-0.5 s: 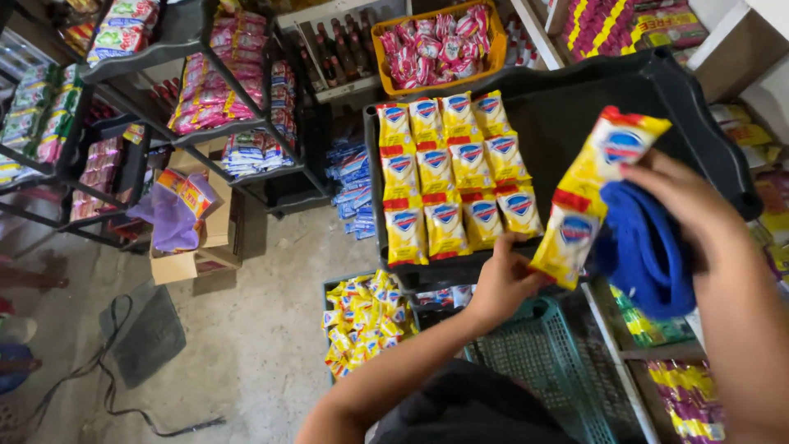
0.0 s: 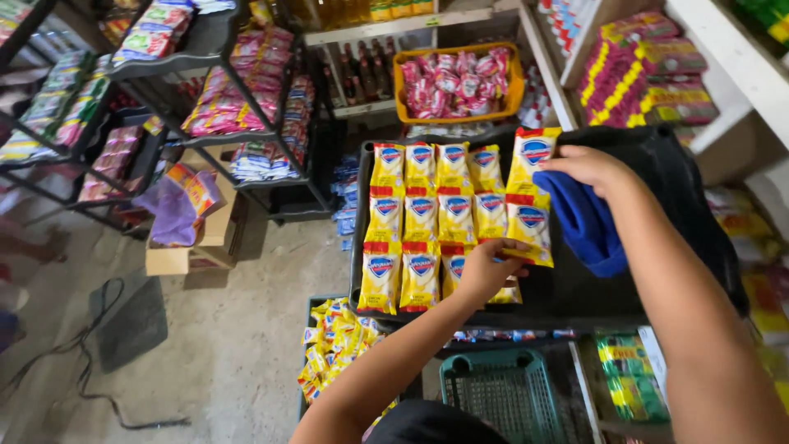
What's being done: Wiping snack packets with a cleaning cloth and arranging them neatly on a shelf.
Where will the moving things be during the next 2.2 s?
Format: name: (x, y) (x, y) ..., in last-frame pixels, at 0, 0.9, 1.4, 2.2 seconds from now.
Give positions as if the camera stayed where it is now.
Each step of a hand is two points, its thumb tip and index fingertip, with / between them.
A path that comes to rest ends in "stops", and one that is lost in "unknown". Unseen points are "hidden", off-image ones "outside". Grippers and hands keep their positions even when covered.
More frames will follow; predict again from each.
strip of two yellow Safeguard packets: (531, 197) (500, 191) stops
blue cleaning cloth: (582, 222) (539, 207) (551, 216) (634, 441)
left hand: (521, 262)/(524, 251) (512, 248)/(521, 250) (534, 268)/(518, 213) outside
right hand: (541, 163)/(536, 162) (503, 160)/(509, 165) (511, 179)/(497, 162) (659, 407)/(615, 366)

